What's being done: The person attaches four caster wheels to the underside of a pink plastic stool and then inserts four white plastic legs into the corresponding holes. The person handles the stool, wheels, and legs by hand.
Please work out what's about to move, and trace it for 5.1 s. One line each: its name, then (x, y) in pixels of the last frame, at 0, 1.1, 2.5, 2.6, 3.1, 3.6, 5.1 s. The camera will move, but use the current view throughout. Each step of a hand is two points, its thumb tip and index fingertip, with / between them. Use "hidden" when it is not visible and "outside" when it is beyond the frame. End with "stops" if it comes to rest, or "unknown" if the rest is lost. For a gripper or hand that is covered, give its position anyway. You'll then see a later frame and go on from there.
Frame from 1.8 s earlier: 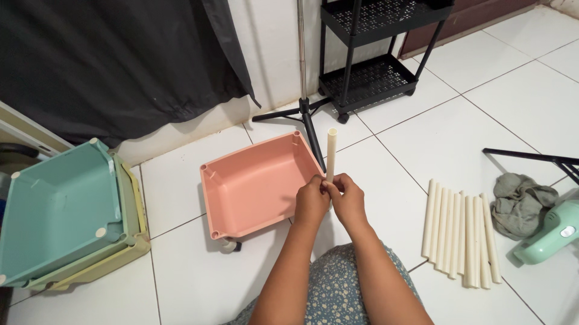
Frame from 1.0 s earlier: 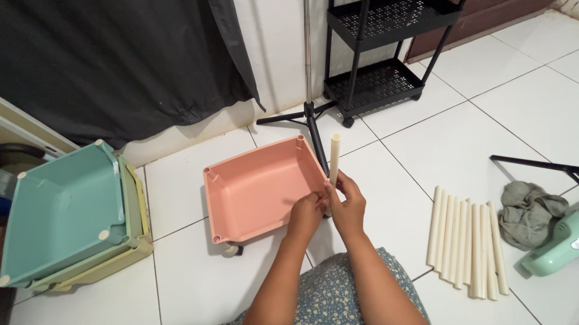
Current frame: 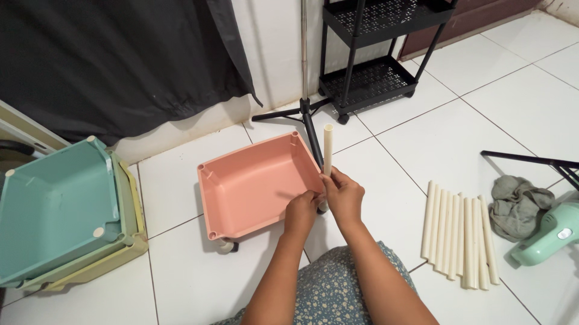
white plastic leg: hidden hidden hidden hidden hidden (414, 212) (269, 180)
bunch of white plastic legs: (460, 236) (460, 236) (426, 225) (416, 221) (404, 215) stops
left hand: (322, 197)/(318, 198) (371, 204)/(370, 192) (403, 237)/(394, 217) (395, 232)/(386, 214) (393, 228)/(376, 213) (393, 229)/(376, 215) (283, 221)/(277, 205)
right hand: (322, 176)/(327, 166) (374, 188)/(372, 178) (436, 232)/(451, 226) (426, 227)/(440, 221) (405, 226)/(420, 214) (410, 228)/(418, 223) (278, 211)/(281, 194)

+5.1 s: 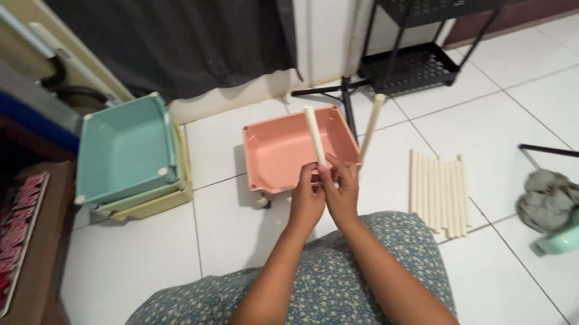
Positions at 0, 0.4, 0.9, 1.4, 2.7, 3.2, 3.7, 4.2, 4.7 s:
white plastic leg: (316, 140) (247, 154) (237, 152) (234, 151) (231, 149) (228, 150) (236, 150) (239, 158) (236, 156)
left hand: (325, 179)/(320, 164) (260, 182)/(249, 168) (249, 182)/(241, 169) (244, 179)/(239, 170) (244, 177)/(239, 168) (244, 177)/(238, 167) (246, 178)/(241, 168) (246, 181)/(241, 172) (247, 181)/(241, 173)
right hand: (321, 169)/(325, 154) (267, 184)/(261, 172) (267, 201)/(257, 185) stops

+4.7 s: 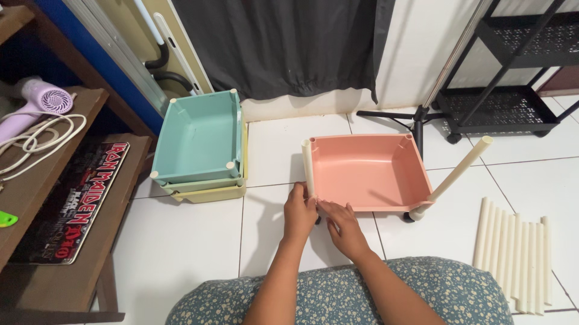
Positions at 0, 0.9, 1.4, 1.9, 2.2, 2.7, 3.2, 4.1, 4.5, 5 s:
white plastic leg: (308, 170) (311, 175) (311, 178) (313, 177) (309, 175) (306, 176) (324, 181) (339, 180) (330, 180) (318, 173)
left hand: (314, 197)/(310, 187) (314, 198)/(309, 188) (314, 191)/(311, 188) (315, 195)/(309, 189) (313, 192)/(307, 183) (311, 190)/(308, 185) (317, 190)/(314, 188) (319, 190)/(314, 187) (317, 189)/(314, 186) (317, 189)/(318, 178)
right hand: (331, 223)/(319, 201) (326, 200)/(327, 182) (303, 179)/(309, 162) (306, 177)/(307, 166) (304, 180)/(304, 169) (301, 181)/(303, 170) (327, 256)/(323, 234) (371, 313)/(374, 275) (337, 290)/(337, 249) (283, 199)/(298, 158)

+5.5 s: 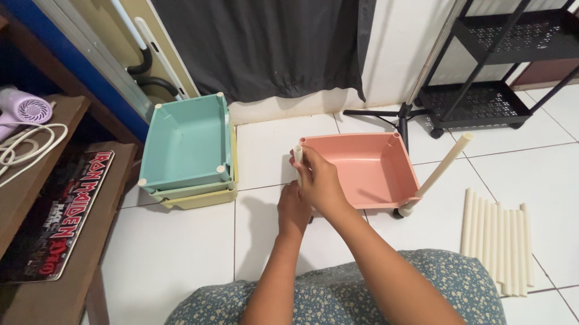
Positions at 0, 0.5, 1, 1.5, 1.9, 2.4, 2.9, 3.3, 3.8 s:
pink plastic tray with wheels: (357, 172) (359, 180) (352, 177) (354, 175) (335, 168) (323, 167) (329, 166) (346, 170) (356, 168)
white plastic leg: (443, 165) (443, 165) (443, 165) (448, 179) (400, 188) (346, 195) (328, 194) (323, 190) (320, 179)
white plastic leg: (300, 171) (309, 170) (308, 172) (316, 179) (304, 145) stops
left hand: (306, 187)/(304, 190) (302, 188)/(300, 186) (290, 187)/(284, 174) (294, 191)/(289, 187) (321, 201)/(319, 191) (343, 206)/(341, 207) (331, 213)/(327, 203) (326, 212)/(325, 200) (321, 200)/(314, 196)
right hand: (297, 164)/(296, 151) (303, 182)/(306, 162) (379, 201)/(390, 185) (424, 178)/(447, 163) (380, 188)/(391, 172) (333, 194)/(342, 183) (351, 199)/(355, 183) (365, 212)/(369, 205) (365, 213)/(369, 209)

